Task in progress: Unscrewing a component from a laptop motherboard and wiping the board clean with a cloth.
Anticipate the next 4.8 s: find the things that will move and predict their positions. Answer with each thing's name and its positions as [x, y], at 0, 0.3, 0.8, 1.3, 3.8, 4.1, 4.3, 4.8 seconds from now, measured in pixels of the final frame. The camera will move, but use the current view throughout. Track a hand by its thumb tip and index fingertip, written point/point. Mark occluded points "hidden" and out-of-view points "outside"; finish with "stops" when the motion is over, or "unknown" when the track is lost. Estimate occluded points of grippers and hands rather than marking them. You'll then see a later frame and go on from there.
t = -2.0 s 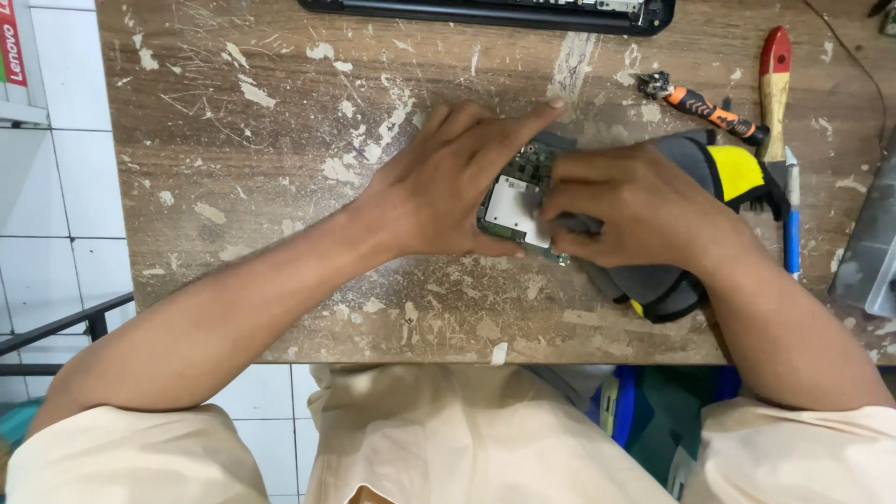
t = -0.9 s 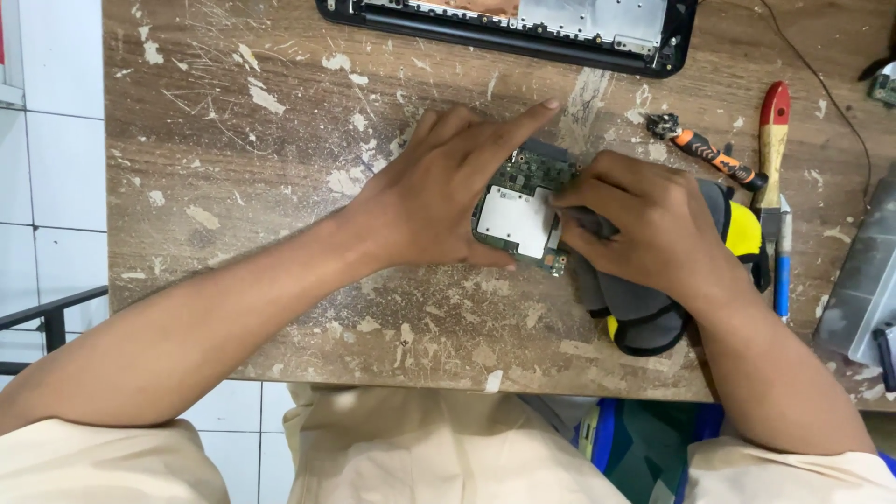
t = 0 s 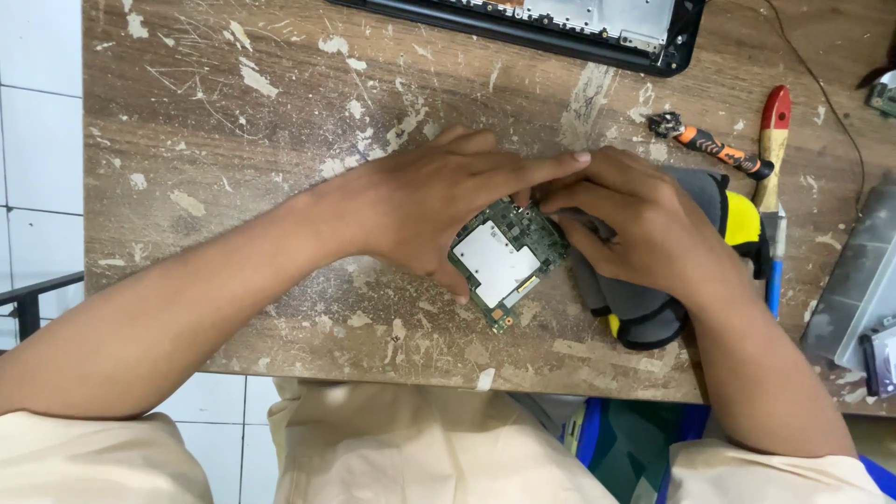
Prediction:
gray and yellow cloth: [666, 262] [664, 263] [682, 254] [679, 258] [687, 261] stops
left hand: [466, 310]/[579, 156] [464, 310]/[576, 157] [465, 314]/[571, 161] [465, 313]/[568, 162] [480, 323]/[563, 190] [478, 321]/[565, 188] [485, 320]/[568, 190] [465, 314]/[561, 187]
right hand: [557, 211]/[546, 208] [554, 211]/[542, 204] [567, 241]/[557, 236] [563, 235]/[553, 230] unknown

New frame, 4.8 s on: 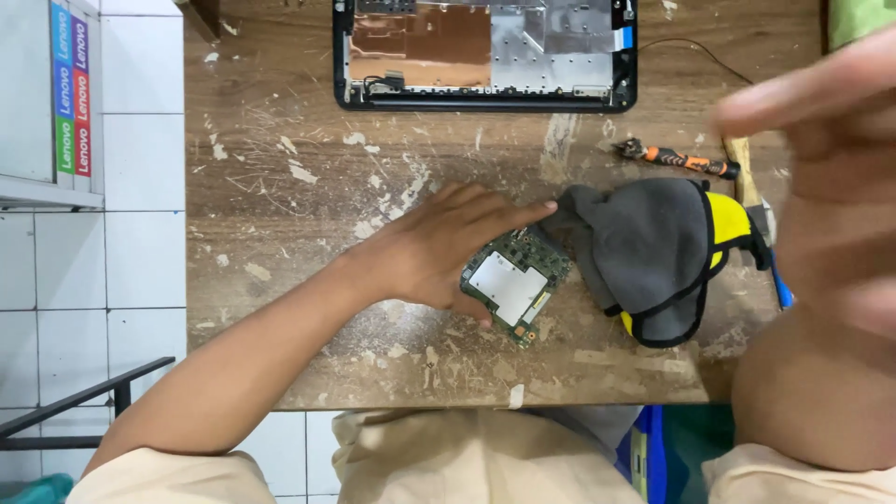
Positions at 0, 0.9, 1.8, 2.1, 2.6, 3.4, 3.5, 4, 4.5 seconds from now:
gray and yellow cloth: [658, 255] [663, 269] [647, 286] [649, 290] [636, 289] [635, 287] [623, 282] [634, 279] [637, 285]
left hand: [485, 331]/[545, 210] [484, 324]/[518, 230] [485, 328]/[517, 233] [484, 328]/[516, 232] [482, 327]/[519, 235] [483, 330]/[517, 234] [485, 330]/[518, 234] [489, 325]/[532, 229] [486, 328]/[528, 230]
right hand: [889, 159]/[790, 112] [571, 251]/[554, 243] [563, 246]/[545, 241] [574, 252]/[554, 247] [557, 242]/[536, 233] [558, 245]/[538, 236] [539, 233]/[527, 227] [578, 217]/[567, 203] [570, 243]/[552, 238]

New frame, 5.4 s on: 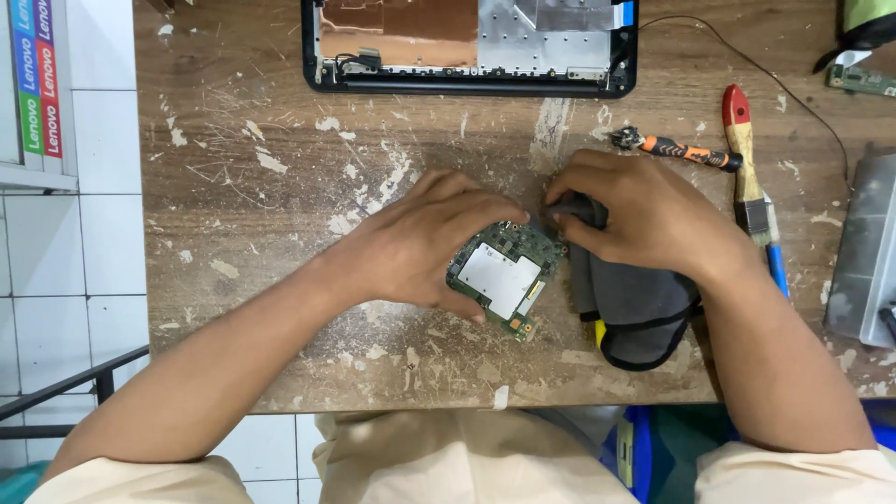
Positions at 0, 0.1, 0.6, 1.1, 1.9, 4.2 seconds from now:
green laptop motherboard with metal shield: [497, 273] [497, 273] [495, 252] [500, 273] [517, 283] [494, 255]
gray and yellow cloth: [633, 284] [631, 283] [615, 270] [612, 282] [623, 286] [634, 275]
left hand: [482, 328]/[518, 219] [478, 326]/[518, 218] [484, 308]/[516, 183] [484, 311]/[526, 243] [513, 320]/[544, 266] [477, 305]/[531, 190]
right hand: [557, 217]/[549, 205] [558, 218]/[548, 204] [556, 187]/[552, 177] [559, 224]/[551, 217] [567, 243]/[555, 240] [862, 239]/outside

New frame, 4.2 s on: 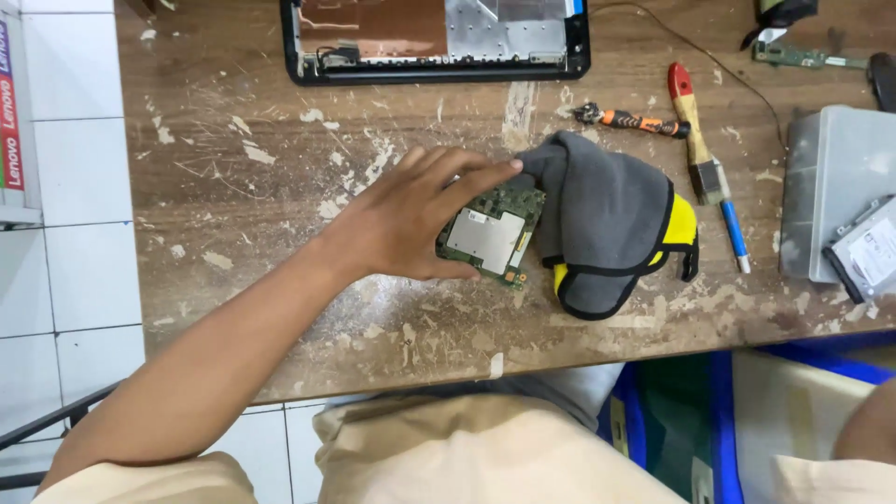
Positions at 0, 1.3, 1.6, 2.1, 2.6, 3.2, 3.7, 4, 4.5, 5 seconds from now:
green laptop motherboard with metal shield: [486, 232] [491, 237] [490, 240] [493, 242] [497, 224] [505, 257] [495, 279] [486, 281] [483, 214] [479, 230]
gray and yellow cloth: [613, 221] [591, 228] [602, 231] [590, 237] [595, 246] [558, 276] [561, 296] [562, 298] [585, 254] [587, 263]
left hand: [473, 283]/[515, 168] [486, 289]/[519, 193] [487, 291]/[520, 195] [490, 286]/[520, 212] [489, 207]/[518, 224] [504, 259]/[502, 220] [508, 247]/[470, 240] [494, 217]/[473, 240] [468, 201]/[473, 207] [456, 275]/[492, 192]
right hand: [792, 161]/[833, 151] [545, 186]/[529, 174] [549, 192]/[536, 187] [538, 195]/[527, 191] [561, 207]/[551, 204] [524, 250]/[516, 241] [523, 289]/[516, 284] [522, 292]/[512, 287] [536, 199]/[528, 185] [532, 210]/[519, 192]

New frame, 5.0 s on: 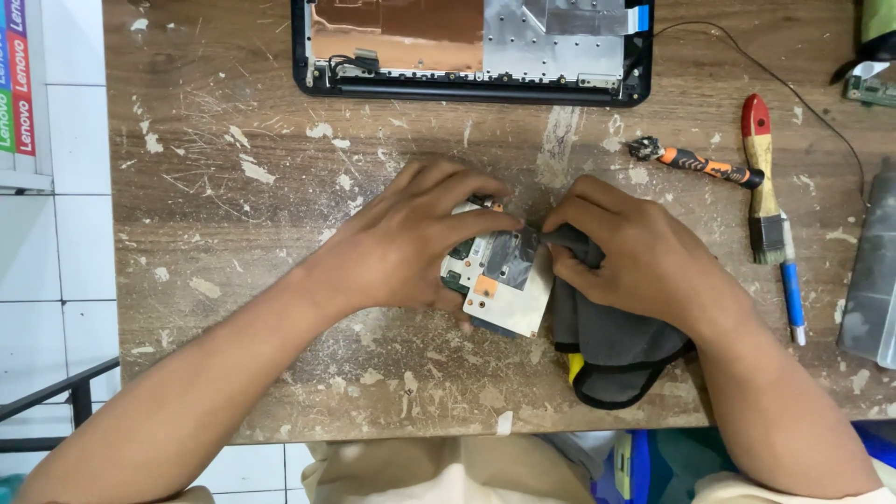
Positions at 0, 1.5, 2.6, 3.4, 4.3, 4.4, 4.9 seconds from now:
gray and yellow cloth: [617, 321] [634, 321] [646, 324] [640, 325] [628, 330] [634, 340] [636, 331]
left hand: [466, 312]/[515, 227] [489, 324]/[508, 201] stops
right hand: [558, 249]/[546, 227] [557, 245]/[550, 222] [539, 280]/[533, 264] [541, 268]/[538, 254] [547, 260]/[538, 254] [544, 304]/[530, 299] [549, 267]/[541, 261]

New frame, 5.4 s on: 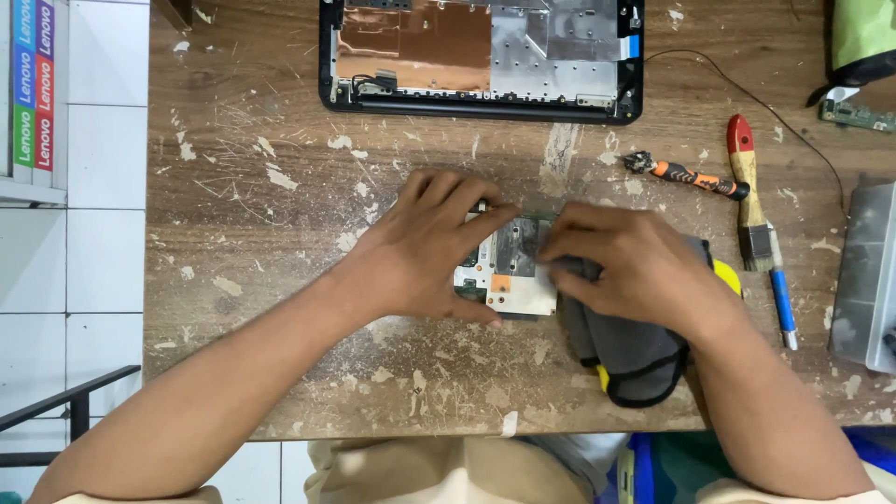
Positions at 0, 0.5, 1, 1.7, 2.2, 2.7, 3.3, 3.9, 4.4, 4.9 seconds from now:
green laptop motherboard with metal shield: [497, 259] [500, 260] [506, 220] [507, 220] [511, 251] stops
gray and yellow cloth: [634, 323] [632, 295] [652, 334] [629, 333] [616, 303] [616, 323] [629, 301] [648, 326] stops
left hand: [493, 325]/[514, 208] [490, 324]/[514, 212] [460, 242]/[512, 187] [490, 297]/[517, 197] [491, 325]/[527, 220] [493, 331]/[531, 192] [494, 329]/[528, 193] [501, 305]/[526, 210] [486, 286]/[522, 220] [491, 287]/[519, 217]
right hand: [549, 268]/[543, 263] [590, 206]/[590, 189] [569, 307]/[557, 297] [530, 279]/[525, 270] [581, 217]/[577, 204] [536, 247]/[540, 238] [571, 215]/[572, 211] [555, 294]/[530, 272] [543, 310]/[516, 296] [545, 308]/[518, 286]

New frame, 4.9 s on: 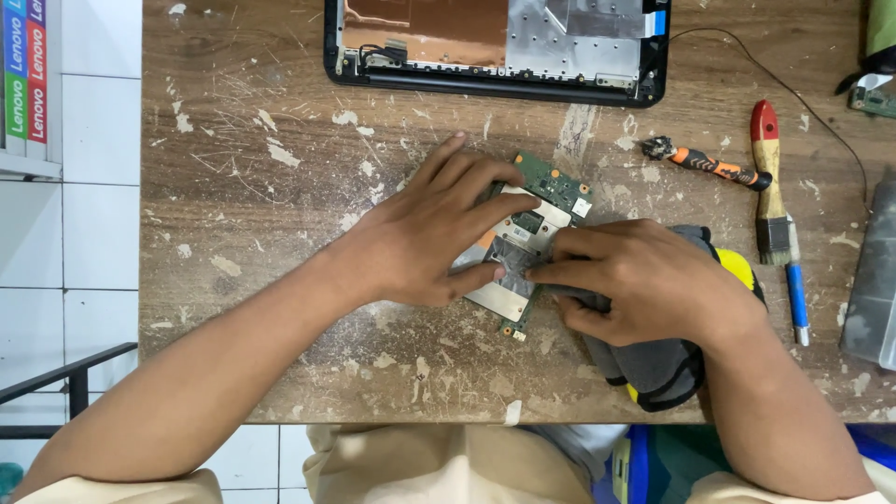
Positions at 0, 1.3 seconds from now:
left hand: [500, 276]/[531, 204] [501, 251]/[526, 207]

